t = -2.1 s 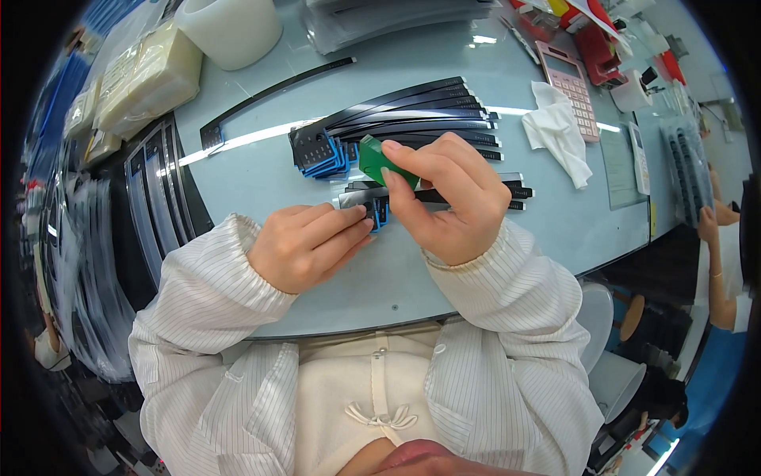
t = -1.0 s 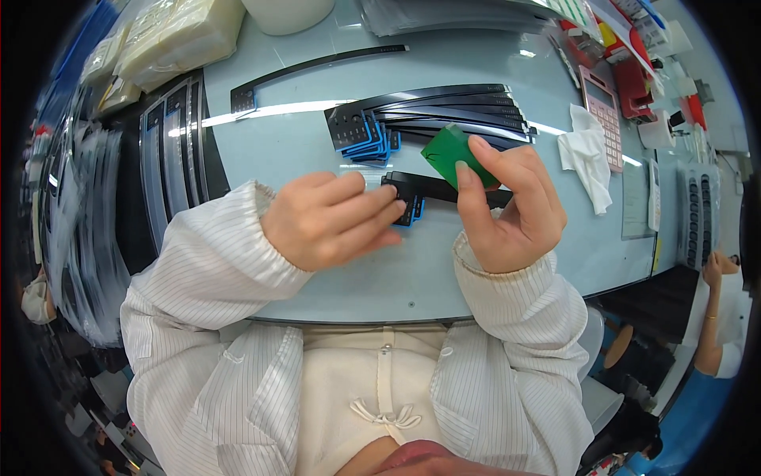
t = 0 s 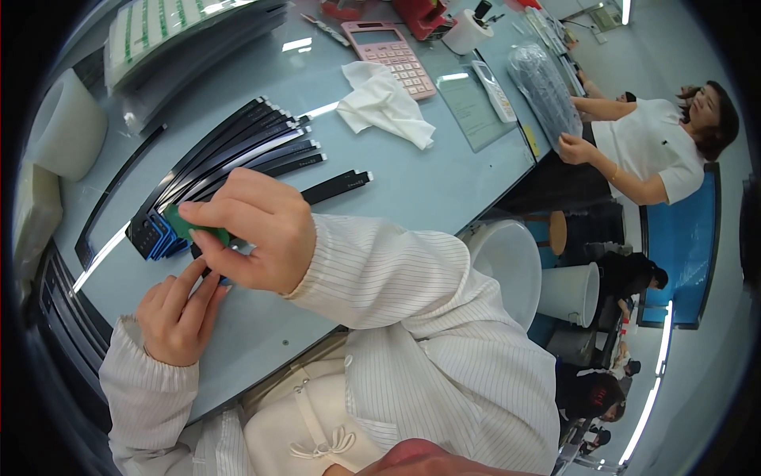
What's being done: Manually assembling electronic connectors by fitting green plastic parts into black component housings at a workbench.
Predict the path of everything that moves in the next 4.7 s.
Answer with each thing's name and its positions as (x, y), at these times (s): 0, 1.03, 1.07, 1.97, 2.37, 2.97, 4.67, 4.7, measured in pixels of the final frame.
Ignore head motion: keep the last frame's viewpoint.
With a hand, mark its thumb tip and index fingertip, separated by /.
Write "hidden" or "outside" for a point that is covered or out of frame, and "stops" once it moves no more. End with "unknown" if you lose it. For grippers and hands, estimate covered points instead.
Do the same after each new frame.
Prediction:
green plastic card: (190, 223) (198, 237) (199, 239) (202, 242) (211, 217) (223, 206) (204, 237) (205, 238)
black keypad with ribbon cable: (202, 263) (203, 263) (203, 264) (208, 260) (220, 259) (139, 225) (147, 230) (147, 230)
black keypad with ribbon cable: hidden hidden hidden hidden hidden (197, 267) (209, 258) (209, 258)
left hand: (212, 289)/(208, 273) (222, 295)/(218, 277) (221, 296)/(218, 278) (219, 294)/(218, 277) (223, 292)/(219, 275) (149, 242)/(141, 237) (226, 285)/(222, 276) (225, 286)/(220, 277)
right hand: (205, 229)/(187, 210) (221, 235)/(192, 228) (222, 236)/(194, 230) (226, 241)/(201, 234) (230, 215)/(206, 198) (239, 208)/(222, 184) (227, 233)/(203, 225) (228, 234)/(204, 226)

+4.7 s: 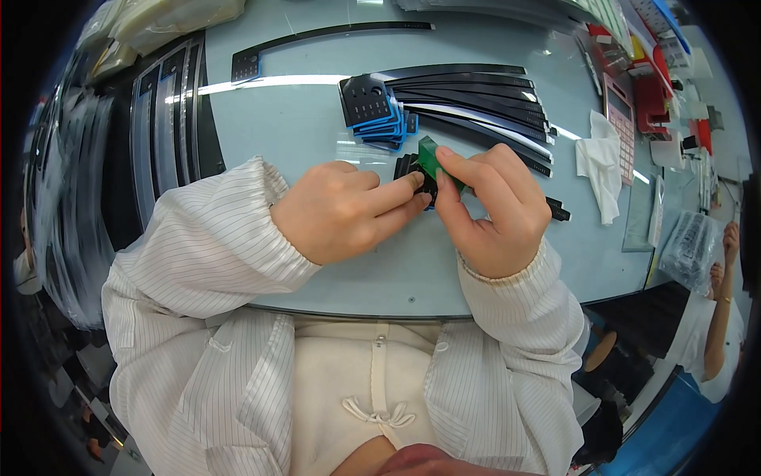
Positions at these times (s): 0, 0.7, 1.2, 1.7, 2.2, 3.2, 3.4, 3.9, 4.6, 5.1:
green plastic card: (430, 158) (503, 162) (489, 159) (427, 145) (428, 149) (499, 177) (484, 169) (427, 143) (427, 158) (432, 163)
black keypad with ribbon cable: (417, 177) (421, 160) (387, 103) (386, 110) (386, 110) (386, 110) hidden hidden hidden hidden
black keypad with ribbon cable: hidden (427, 192) (427, 192) (421, 179) (420, 178) (409, 128) (383, 107) stops
left hand: (400, 210)/(401, 198) (365, 183)/(408, 166) (383, 162)/(396, 144) (388, 211)/(408, 198) (391, 212)/(409, 199) (356, 171)/(401, 151) (363, 141)/(386, 118) (388, 203)/(399, 192) stops
right hand: (451, 172)/(447, 150) (505, 173)/(530, 151) (496, 170)/(516, 150) (445, 158)/(444, 131) (448, 162)/(446, 139) (497, 189)/(529, 176) (493, 181)/(520, 165) (444, 158)/(446, 131) (450, 172)/(444, 150) (452, 176)/(448, 154)

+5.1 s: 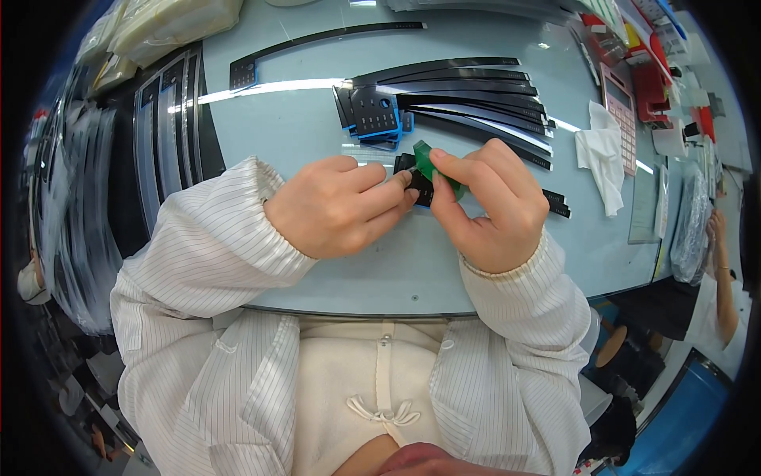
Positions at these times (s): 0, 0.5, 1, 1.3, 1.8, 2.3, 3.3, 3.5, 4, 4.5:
green plastic card: (427, 161) (495, 164) (472, 145) (415, 144) (423, 144) (416, 149) (475, 144) (477, 145) (485, 156) (429, 141)
black keypad with ribbon cable: (416, 181) (421, 157) (376, 105) (376, 105) (376, 105) (376, 105) (376, 105) (376, 105) hidden hidden
black keypad with ribbon cable: hidden (415, 194) (415, 194) (416, 182) (418, 179) (416, 182) (420, 187) (422, 187) (379, 103) (379, 109)
left hand: (386, 203)/(395, 193) (363, 173)/(391, 156) (370, 165)/(379, 153) (382, 203)/(392, 191) (385, 203)/(391, 192) (387, 202)/(391, 193) (385, 209)/(401, 197) (383, 206)/(401, 198) (355, 127)/(365, 112) (388, 206)/(397, 193)
right hand: (448, 172)/(441, 150) (497, 175)/(522, 156) (477, 157)/(494, 130) (435, 159)/(433, 133) (443, 159)/(438, 136) (440, 164)/(435, 142) (483, 159)/(502, 132) (488, 158)/(506, 134) (487, 169)/(514, 146) (450, 157)/(450, 130)

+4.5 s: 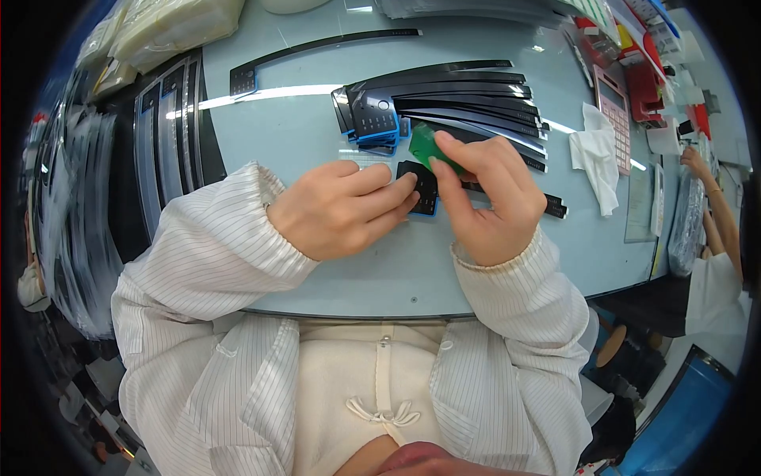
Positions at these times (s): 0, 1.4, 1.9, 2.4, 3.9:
green plastic card: (427, 146) (423, 165) (428, 171) (510, 161) (426, 158)
black keypad with ribbon cable: (420, 188) (420, 190) (419, 188) (427, 167) (374, 104)
left hand: (387, 210)/(395, 197) (386, 213)/(397, 202) (384, 211)/(396, 200) (363, 188)/(398, 167) (386, 206)/(400, 193)
right hand: (447, 162)/(447, 135) (446, 181)/(439, 161) (447, 182)/(439, 163) (505, 173)/(534, 154) (447, 172)/(440, 151)

